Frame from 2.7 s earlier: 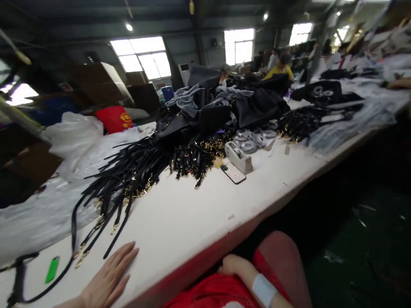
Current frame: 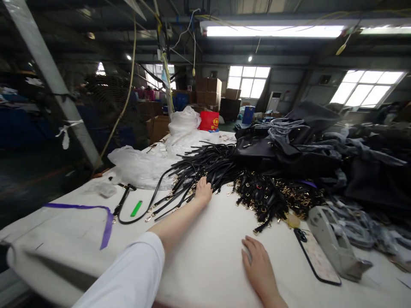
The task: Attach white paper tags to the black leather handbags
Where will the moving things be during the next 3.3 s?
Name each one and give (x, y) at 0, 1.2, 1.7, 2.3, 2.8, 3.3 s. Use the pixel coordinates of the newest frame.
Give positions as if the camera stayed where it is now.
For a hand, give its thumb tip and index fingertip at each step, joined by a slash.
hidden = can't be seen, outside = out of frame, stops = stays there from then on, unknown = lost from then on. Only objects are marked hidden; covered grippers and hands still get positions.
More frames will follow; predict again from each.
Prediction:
bundle of black straps with gold clasps: (209, 171) (209, 171) (217, 173) (228, 197) (219, 205) (216, 207)
left hand: (214, 190)/(212, 187) (229, 196)/(222, 190) (219, 181)/(214, 177) (229, 211)/(223, 208) (219, 220)/(211, 214) (233, 257)/(233, 249)

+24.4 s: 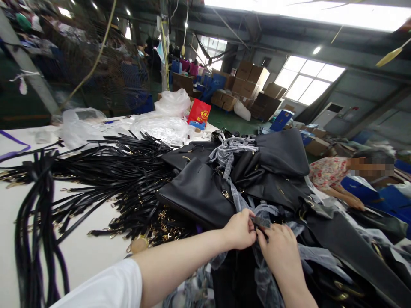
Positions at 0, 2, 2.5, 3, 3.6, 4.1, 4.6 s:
black handbag with plastic-wrapped handles: (257, 265) hidden hidden (259, 237) (255, 253) (254, 252) (256, 260)

